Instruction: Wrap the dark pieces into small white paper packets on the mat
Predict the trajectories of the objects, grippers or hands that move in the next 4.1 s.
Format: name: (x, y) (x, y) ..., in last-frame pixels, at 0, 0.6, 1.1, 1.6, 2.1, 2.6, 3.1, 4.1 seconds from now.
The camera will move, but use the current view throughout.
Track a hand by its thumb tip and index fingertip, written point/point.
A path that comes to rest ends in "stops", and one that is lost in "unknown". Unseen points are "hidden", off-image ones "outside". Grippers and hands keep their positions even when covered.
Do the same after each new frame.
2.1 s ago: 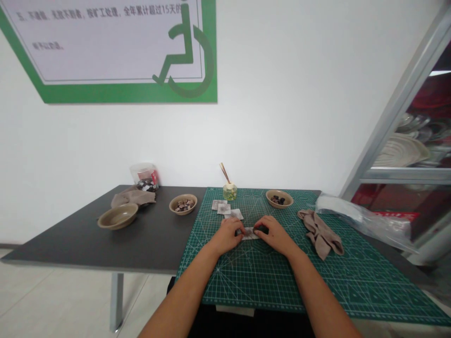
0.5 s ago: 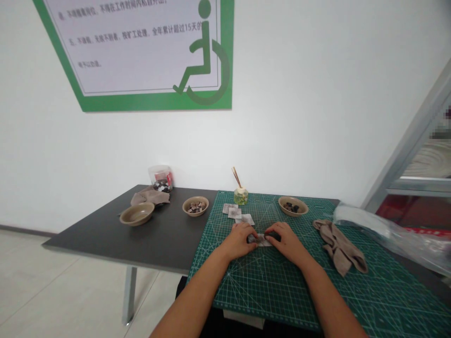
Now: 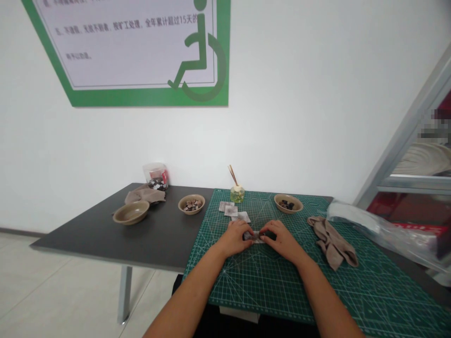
small dark piece: (255, 236) (256, 234) (257, 234) (256, 235) (256, 235) (246, 232) (248, 232) (252, 231)
small white paper square: (257, 238) (259, 238) (260, 238) (259, 239) (259, 239) (256, 232) (244, 218) (243, 216)
small white paper square: (242, 217) (242, 217) (242, 217) (242, 217) (242, 217) (242, 217) (232, 211) (231, 211)
small white paper square: (231, 210) (231, 210) (231, 210) (231, 210) (231, 210) (231, 210) (224, 206) (224, 205)
left hand: (252, 242)/(254, 236) (252, 242)/(254, 237) (253, 242)/(254, 237) (252, 242)/(254, 237) (252, 242)/(254, 236) (248, 236)/(250, 233) (240, 228)/(243, 223) (255, 236)/(256, 231)
right hand: (262, 235)/(261, 235) (263, 233)/(261, 232) (264, 233)/(262, 233) (263, 234)/(260, 231) (263, 235)/(261, 234) (268, 229)/(267, 227) (267, 227)/(266, 226) (257, 233)/(256, 233)

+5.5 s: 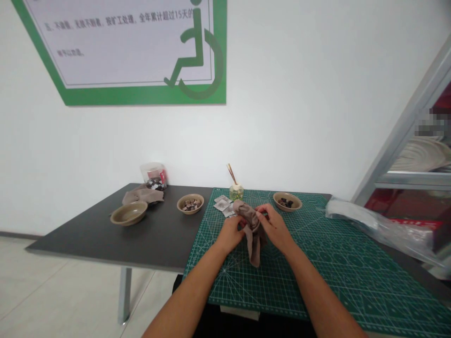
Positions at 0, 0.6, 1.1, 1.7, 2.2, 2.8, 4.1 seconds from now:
brown cloth: (251, 228) (258, 234) (256, 235) (262, 240) (257, 242) (255, 238) (258, 235)
left hand: (244, 227)/(247, 227) (245, 224)/(246, 223) (246, 219)/(247, 216) (249, 231)/(251, 228) (248, 230)/(253, 226) (248, 227)/(251, 220) (240, 214)/(235, 209)
right hand: (259, 213)/(257, 214) (259, 218)/(254, 222) (255, 222)/(249, 217) (254, 219)/(253, 226) (255, 217)/(248, 218) (254, 219)/(252, 228) (251, 221)/(250, 223)

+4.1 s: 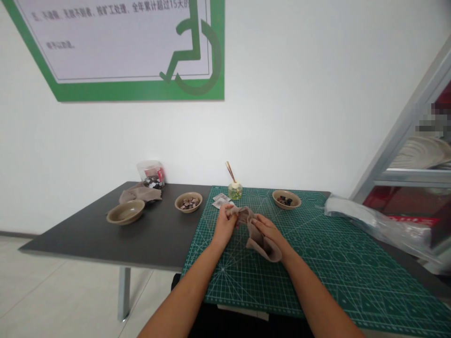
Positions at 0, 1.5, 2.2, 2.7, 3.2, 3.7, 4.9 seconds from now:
brown cloth: (256, 234) (261, 237) (261, 239) (262, 237) (258, 242) (259, 235) (256, 245)
left hand: (238, 212)/(233, 207) (250, 225)/(250, 222) (251, 226)/(251, 222) (251, 224)/(251, 219) (248, 227)/(250, 223) (246, 224)/(247, 218) (245, 230)/(252, 226)

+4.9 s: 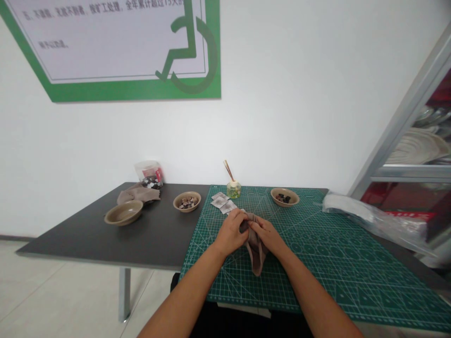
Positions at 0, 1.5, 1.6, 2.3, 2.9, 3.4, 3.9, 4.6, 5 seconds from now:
small dark piece: (244, 226) (243, 221) (242, 221) (239, 217) (242, 222) (239, 226) stops
brown cloth: (255, 243) (259, 230) (263, 228) (310, 228) (305, 217) stops
pair of thin wooden sticks: (228, 170) (228, 170) (228, 170) (228, 170) (228, 170) (226, 169) (230, 168) (236, 164) (245, 167)
left hand: (244, 228)/(251, 224) (250, 226)/(248, 222) (249, 225)/(248, 219) (247, 221)/(246, 215) (246, 228)/(248, 222) (242, 229)/(242, 225) stops
right hand: (250, 222)/(243, 220) (260, 212)/(260, 217) (264, 212)/(265, 214) (303, 209)/(309, 203) (253, 199)/(253, 195) (228, 177)/(231, 173) (231, 173)/(232, 174) (236, 166)/(236, 168) (245, 167)/(244, 169)

